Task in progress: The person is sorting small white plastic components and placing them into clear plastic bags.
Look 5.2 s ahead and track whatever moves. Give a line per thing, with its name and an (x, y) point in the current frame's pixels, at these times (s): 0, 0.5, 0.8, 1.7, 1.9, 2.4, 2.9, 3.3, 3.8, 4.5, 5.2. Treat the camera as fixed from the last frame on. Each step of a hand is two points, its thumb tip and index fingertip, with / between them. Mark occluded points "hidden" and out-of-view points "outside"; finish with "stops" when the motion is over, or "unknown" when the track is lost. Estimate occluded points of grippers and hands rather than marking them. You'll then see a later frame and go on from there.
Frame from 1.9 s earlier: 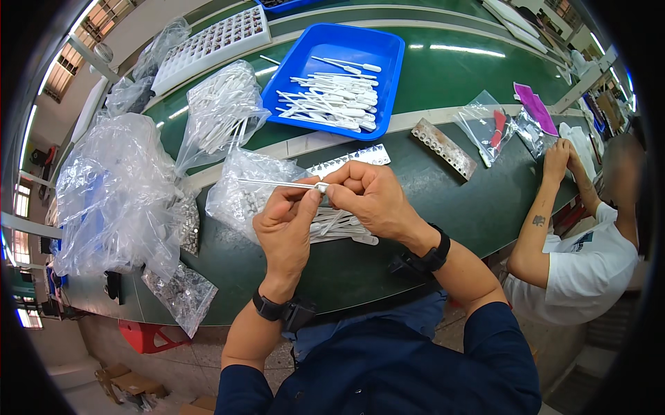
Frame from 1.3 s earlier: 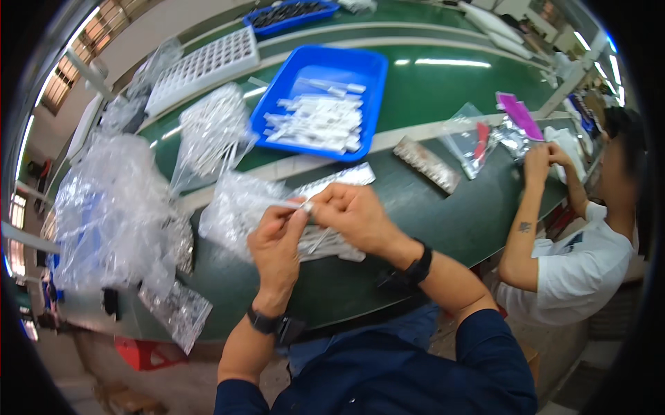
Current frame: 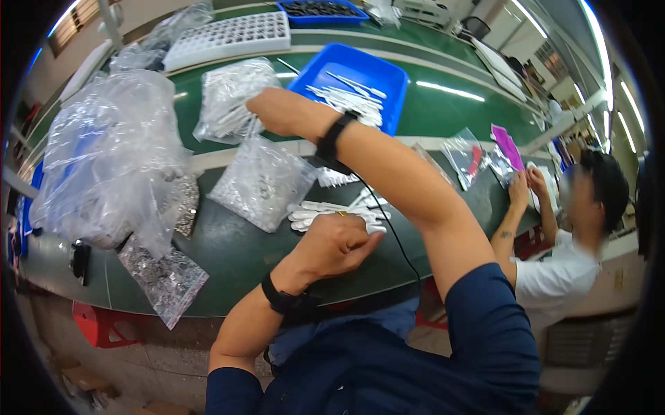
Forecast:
white plastic stick with wide end: hidden hidden hidden (194, 190) (202, 182) (236, 172) (292, 183) (292, 184) (293, 185) (302, 188) (310, 181)
small white plastic cap: hidden hidden hidden hidden hidden hidden (356, 177) (359, 184) (338, 197) (335, 197) (335, 192)
left hand: (379, 237)/(360, 248) (391, 261)/(368, 266) (378, 234)/(360, 244) (199, 171)/(233, 161) (187, 170)/(235, 161) (239, 154)/(285, 159) (320, 178)/(329, 179) (308, 171)/(330, 178) (315, 180)/(317, 178) (324, 187)/(330, 191) (329, 190)/(333, 188)
right hand: (262, 114)/(264, 115) (273, 131)/(269, 128) (365, 192)/(359, 192) (277, 181)/(269, 180) (268, 187)/(260, 186) (267, 188)/(245, 179) (364, 174)/(354, 170) (369, 184)/(357, 179) (349, 203)/(344, 196) stops

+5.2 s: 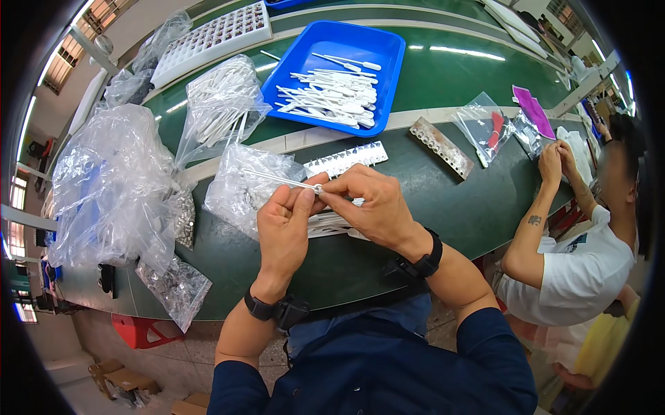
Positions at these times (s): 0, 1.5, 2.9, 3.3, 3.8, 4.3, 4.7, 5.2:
white plastic stick with wide end: (288, 182) (289, 178) (300, 170) (302, 169) (304, 168) (308, 166) stops
left hand: (310, 188)/(317, 184) (313, 190)/(320, 179) (317, 194)/(325, 186) (317, 192)/(327, 187) (319, 193)/(330, 193) (320, 195)/(332, 204) (319, 198)/(330, 202) (319, 197)/(330, 193)

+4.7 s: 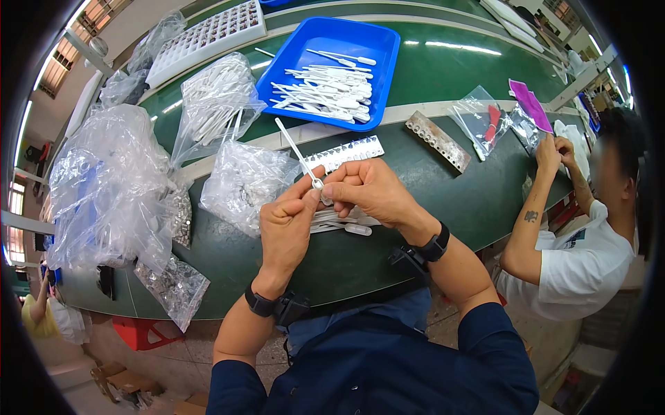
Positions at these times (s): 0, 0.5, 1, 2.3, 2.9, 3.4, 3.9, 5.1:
left hand: (315, 193)/(326, 198) (315, 192)/(326, 188) (313, 191)/(326, 185) (311, 190)/(322, 184) (311, 189)/(321, 190) (313, 190)/(321, 186) (315, 193)/(319, 208) (313, 191)/(322, 196)

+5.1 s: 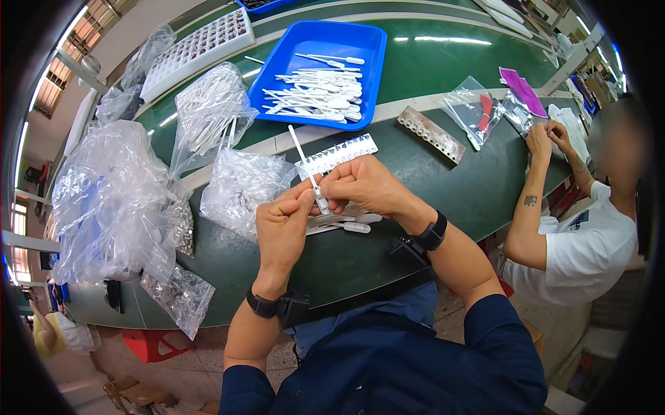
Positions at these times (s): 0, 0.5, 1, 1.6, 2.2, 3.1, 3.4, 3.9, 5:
white plastic stick with wide end: hidden hidden hidden hidden hidden (252, 227) (262, 195) (178, 181) (221, 255)
clear bag of small white caps: (244, 193) (244, 193) (244, 193) (244, 193) (244, 193) (244, 193) (234, 182) (222, 190) (226, 197)
left hand: (311, 193)/(320, 197) (312, 193)/(316, 183) (320, 187)/(323, 196) (291, 181)/(294, 197) (292, 177)/(296, 185) (265, 259)/(281, 254) (244, 223)/(250, 218) (183, 200)/(189, 199) (198, 240)/(203, 224)
right hand: (325, 189)/(326, 198) (321, 189)/(323, 196) (342, 105)/(348, 109) (226, 130)/(229, 125) (322, 206)/(326, 196) (281, 236)/(260, 234) (265, 194)/(266, 190) (221, 165)/(201, 159) (271, 156)/(274, 153)

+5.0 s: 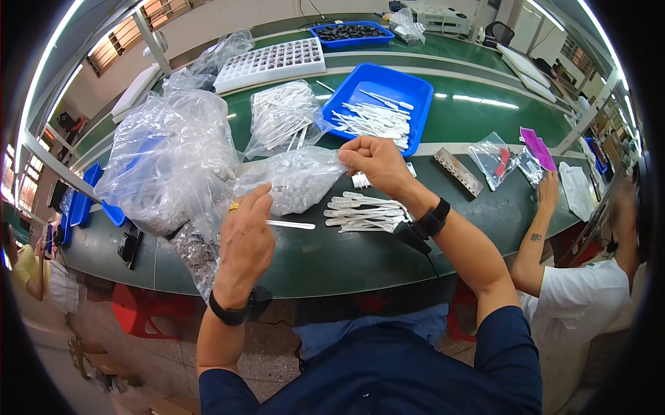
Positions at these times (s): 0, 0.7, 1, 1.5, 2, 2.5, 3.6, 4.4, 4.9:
white plastic stick with wide end: (279, 223) (245, 243) (249, 224) (183, 127) (186, 119) hidden (302, 196) (403, 206) hidden
clear bag of small white caps: (294, 179) (292, 188) (288, 185) (284, 155) (285, 150) (283, 148) (298, 167) stops
left hand: (264, 204)/(270, 194) (264, 217)/(265, 221) (252, 193)/(249, 202) (226, 124)/(227, 126) (226, 121)/(231, 125) (235, 137)/(237, 141) (274, 189)/(277, 178) (330, 243)/(323, 248) (326, 248)/(321, 254)
right hand: (339, 157)/(339, 158) (353, 181)/(353, 177) (348, 174)/(349, 170) (330, 103)/(331, 114) (334, 96)/(331, 106) (342, 93)/(342, 93) (309, 200)/(307, 187) (397, 193)/(394, 193) (429, 188)/(429, 190)

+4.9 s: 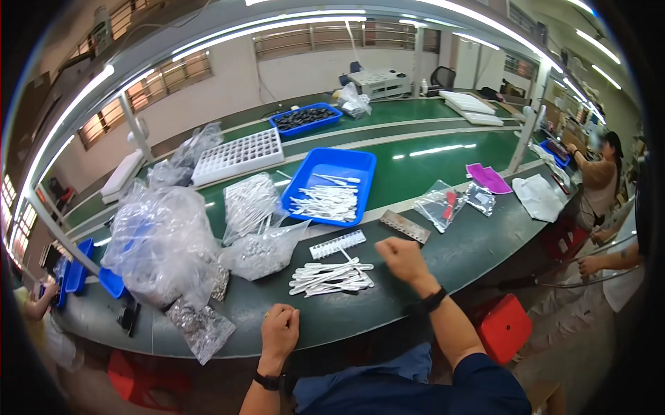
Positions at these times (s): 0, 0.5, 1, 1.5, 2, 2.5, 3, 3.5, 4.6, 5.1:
dark utility knife blade: hidden hidden hidden hidden hidden hidden hidden hidden (221, 170) (315, 246)
left hand: (297, 312)/(294, 318) (296, 310)/(290, 309) (291, 322)/(287, 316) (300, 335)/(271, 331) (324, 346)/(291, 342) (331, 343)/(303, 342) (244, 303)/(238, 314) (75, 97)/(72, 104) (200, 170)/(197, 172) (305, 246)/(300, 251)
right hand: (377, 247)/(379, 249) (397, 251)/(398, 259) (388, 267)/(387, 273) (440, 288)/(443, 278) (473, 303)/(473, 272) (471, 309)/(474, 273) (483, 306)/(478, 271) (472, 311)/(479, 279) (358, 268)/(352, 267) (326, 250)/(323, 251)

